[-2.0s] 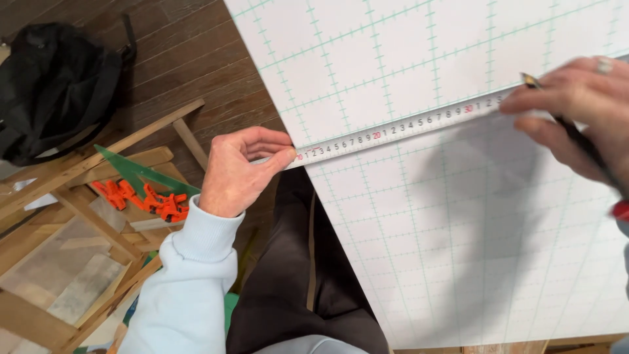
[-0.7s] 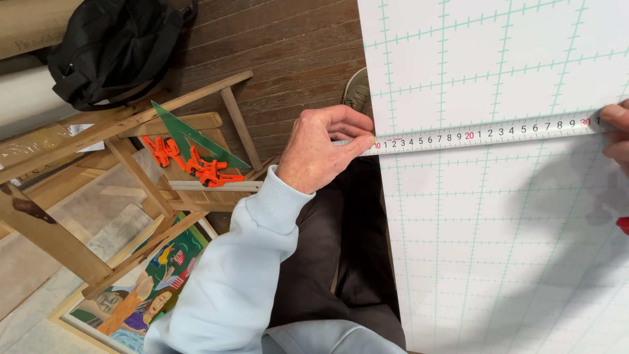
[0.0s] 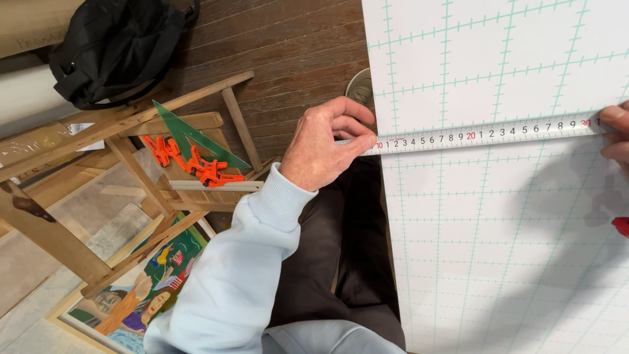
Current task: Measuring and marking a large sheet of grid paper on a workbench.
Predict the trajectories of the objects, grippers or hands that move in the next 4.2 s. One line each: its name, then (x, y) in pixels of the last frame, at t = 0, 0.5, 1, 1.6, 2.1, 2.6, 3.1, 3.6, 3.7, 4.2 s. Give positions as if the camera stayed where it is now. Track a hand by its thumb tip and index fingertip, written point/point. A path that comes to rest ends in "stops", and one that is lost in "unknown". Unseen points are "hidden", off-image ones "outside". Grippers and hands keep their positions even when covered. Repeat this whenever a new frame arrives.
white tape measure: (484, 135) (479, 138) (447, 139) stops
black pencil with red end: hidden (628, 193) outside outside outside outside outside stops
left hand: (374, 138)/(368, 123) (381, 144)/(372, 125) (557, 133)/(567, 120) (544, 137)/(554, 125) (542, 136)/(552, 126) (538, 140)/(555, 126) (537, 139)/(564, 118) stops

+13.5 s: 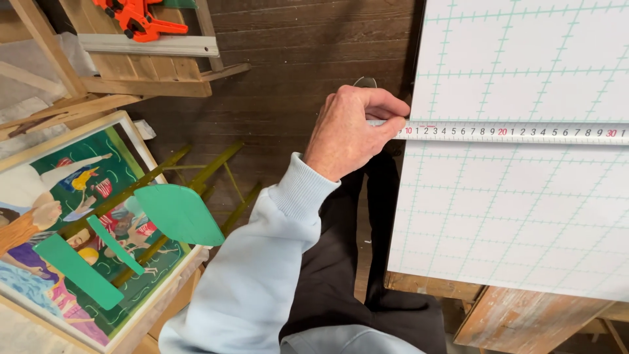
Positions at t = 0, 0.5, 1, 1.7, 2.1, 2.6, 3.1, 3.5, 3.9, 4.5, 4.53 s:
white tape measure: (512, 132) (511, 134) (520, 131) (508, 129) (510, 130) (464, 132) (469, 133) (467, 132) (467, 133) (462, 134) (462, 133)
black pencil with red end: hidden hidden outside (624, 186) (615, 192) (620, 193) outside outside outside outside outside
left hand: (401, 120)/(404, 110) (401, 121)/(403, 111) (386, 119)/(386, 109) (382, 120)/(381, 109) (383, 117)/(381, 102) (555, 146)/(579, 125) (560, 142)/(573, 125) (557, 140)/(570, 126) (556, 140)/(572, 124) (551, 143)/(571, 123) (550, 143)/(570, 123)

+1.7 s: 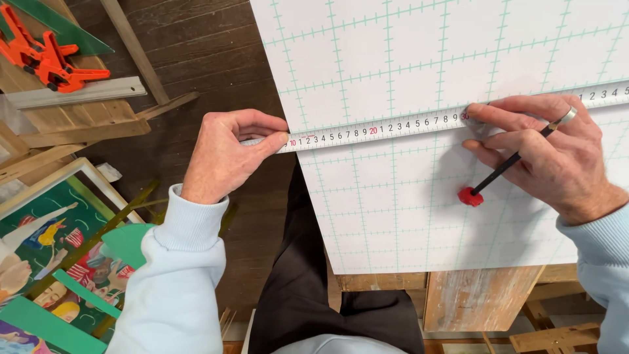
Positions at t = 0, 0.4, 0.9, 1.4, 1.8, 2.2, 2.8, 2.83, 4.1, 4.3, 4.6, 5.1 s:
white tape measure: (398, 127) (396, 129) (360, 136) (360, 138) (359, 137) stops
black pencil with red end: (508, 163) (501, 170) (504, 171) (601, 187) (563, 106) (557, 117) (547, 114) (544, 114) (550, 112) stops
left hand: (284, 138)/(284, 127) (279, 136)/(276, 122) (436, 137)/(448, 115) (439, 133)/(444, 116) (436, 132)/(442, 117) (435, 132)/(443, 115) (432, 135)/(442, 115) (431, 135)/(441, 115) (435, 130)/(443, 112) stops
right hand: (473, 145)/(497, 145) (464, 150)/(494, 149) (465, 152)/(494, 149) (538, 132)/(510, 115) (487, 113)/(491, 96) (483, 117)/(487, 103) (473, 116)/(480, 101) stops

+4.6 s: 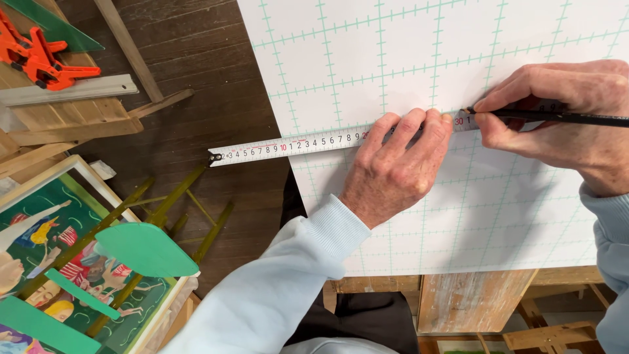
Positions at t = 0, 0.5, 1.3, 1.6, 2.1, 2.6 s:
white tape measure: (354, 138) (353, 138) (352, 139) (357, 138) (392, 136) (399, 133)
black pencil with red end: (552, 116) (554, 119) (508, 178) (503, 180) (528, 183) (537, 188)
left hand: (434, 133)/(442, 115) (435, 133)/(444, 115) (431, 133)/(437, 116) (432, 134)/(434, 116) (294, 162)/(284, 149) (277, 158)/(279, 147)
right hand: (476, 112)/(484, 100) (475, 117)/(484, 102) (467, 158)/(480, 150) (470, 145)/(476, 146) (494, 153)/(494, 143) (498, 148)/(505, 148)

